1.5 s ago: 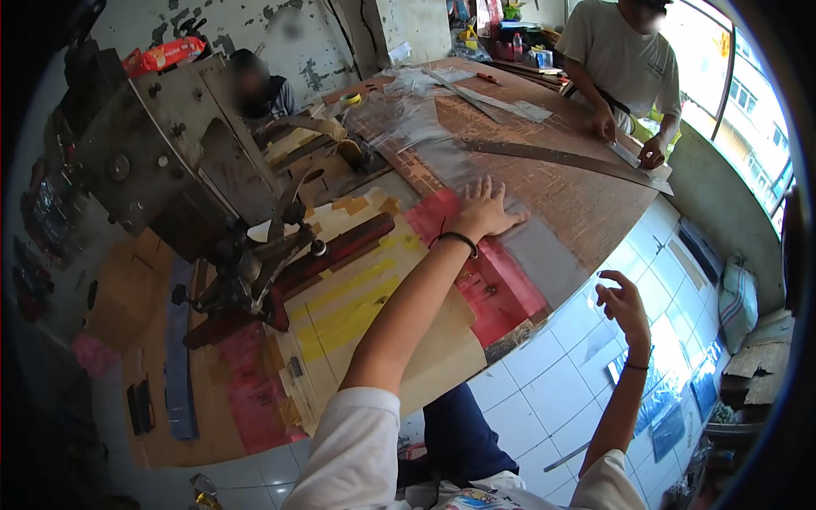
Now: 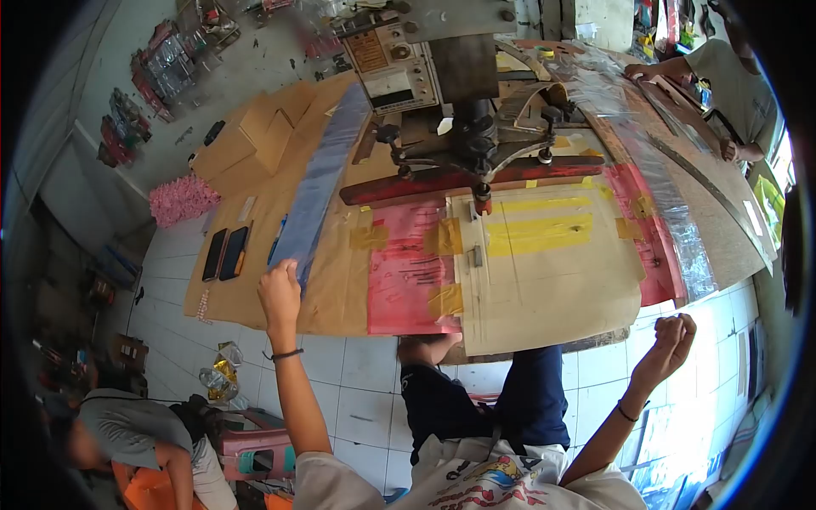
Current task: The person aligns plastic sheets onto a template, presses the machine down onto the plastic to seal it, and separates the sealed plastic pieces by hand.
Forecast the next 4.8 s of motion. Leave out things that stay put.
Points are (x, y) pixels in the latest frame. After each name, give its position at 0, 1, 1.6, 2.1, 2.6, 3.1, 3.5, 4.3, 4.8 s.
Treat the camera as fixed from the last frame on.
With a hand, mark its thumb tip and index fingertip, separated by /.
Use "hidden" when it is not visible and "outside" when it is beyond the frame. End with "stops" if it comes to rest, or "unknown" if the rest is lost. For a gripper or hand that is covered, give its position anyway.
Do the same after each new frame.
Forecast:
long clear plastic sheet: (319, 178) (313, 207) (302, 208) (258, 166) (254, 193) (144, 232) (168, 351) (234, 406) (278, 453)
left hand: (294, 265)/(291, 262) (285, 271)/(273, 280) (247, 254)/(263, 258) (154, 192)/(165, 184) (187, 162)/(198, 170) unknown
right hand: (678, 322)/(675, 316) (304, 290)/(297, 262) (322, 284)/(323, 280) (328, 278)/(325, 265) (289, 271)/(293, 244) (289, 269)/(294, 243) (288, 269)/(293, 242) (289, 268)/(294, 243) (291, 264)/(297, 237)

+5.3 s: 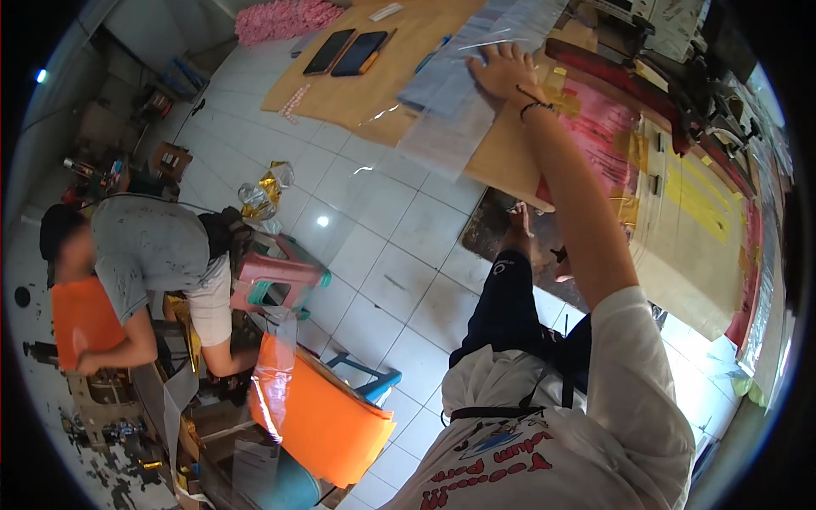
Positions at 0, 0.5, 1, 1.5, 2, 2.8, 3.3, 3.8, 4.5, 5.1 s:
long clear plastic sheet: (277, 363) (312, 294) (369, 197) (406, 145) (435, 202) (451, 210) (573, 241) (685, 286) (710, 307) (691, 300)
left hand: (187, 373)/(183, 362) (242, 342)/(239, 325) (281, 330)/(277, 308) (293, 332)/(289, 310) (328, 330)/(325, 304) (449, 294)/(462, 307) (593, 157)/(582, 107) (694, 230)/(699, 234) (718, 244)/(720, 216) (708, 234)/(696, 254)
right hand: (466, 59)/(482, 41) (480, 46)/(494, 30) (471, 24)/(472, 27) outside (455, 53)/(465, 36) (429, 51)/(433, 34) (590, 205)/(577, 177) (715, 249)/(713, 245) (734, 296)/(750, 261) (734, 250)/(710, 260)

